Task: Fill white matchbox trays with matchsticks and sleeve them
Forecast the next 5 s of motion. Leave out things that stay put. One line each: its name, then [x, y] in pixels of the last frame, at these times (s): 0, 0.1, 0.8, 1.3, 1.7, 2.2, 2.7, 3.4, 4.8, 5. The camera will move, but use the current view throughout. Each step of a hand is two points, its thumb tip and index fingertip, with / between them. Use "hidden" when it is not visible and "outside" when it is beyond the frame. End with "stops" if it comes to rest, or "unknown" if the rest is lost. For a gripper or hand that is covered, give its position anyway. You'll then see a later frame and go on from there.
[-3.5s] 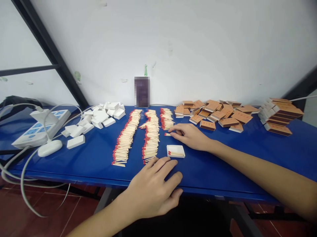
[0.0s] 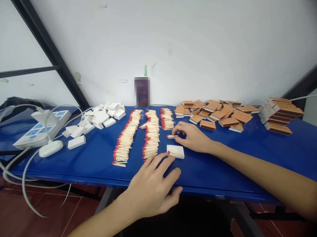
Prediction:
right hand: [175, 136]/[174, 137] [175, 136]/[174, 137] [173, 137]/[173, 138] [174, 133]/[169, 130] stops

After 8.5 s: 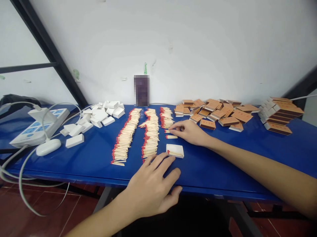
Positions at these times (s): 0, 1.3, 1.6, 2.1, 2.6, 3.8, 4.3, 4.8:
right hand: [170, 131]/[169, 133] [172, 132]/[171, 135] [170, 137]/[170, 135] [169, 137]/[170, 137] [170, 137]/[171, 138] [172, 137]/[173, 141] [172, 137]/[174, 140] [176, 136]/[173, 139]

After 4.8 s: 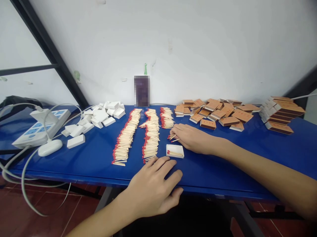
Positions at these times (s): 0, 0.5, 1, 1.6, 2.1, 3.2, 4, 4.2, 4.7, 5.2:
small bunch of red-tipped matchsticks: [173, 138] [175, 136] [174, 149] [175, 152] [173, 151] [175, 151] stops
right hand: [176, 136]/[174, 139] [177, 136]/[175, 141] [175, 148]/[175, 155] [180, 150]/[174, 154] [178, 152]/[175, 155] [177, 150]/[179, 152] [182, 158]/[181, 154] [181, 159]/[183, 156] [178, 156]/[182, 157] [177, 153]/[183, 154]

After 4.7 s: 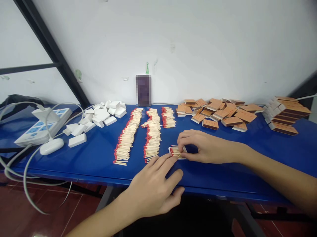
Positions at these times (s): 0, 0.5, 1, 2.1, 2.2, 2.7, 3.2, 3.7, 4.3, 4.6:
right hand: [180, 156]/[184, 157] [178, 153]/[185, 154] [182, 153]/[183, 155] [178, 142]/[180, 145] [179, 143]/[181, 146] [182, 147]/[187, 150] [180, 143]/[183, 145] [174, 150]/[175, 151] [173, 148]/[177, 151] [173, 151]/[177, 151]

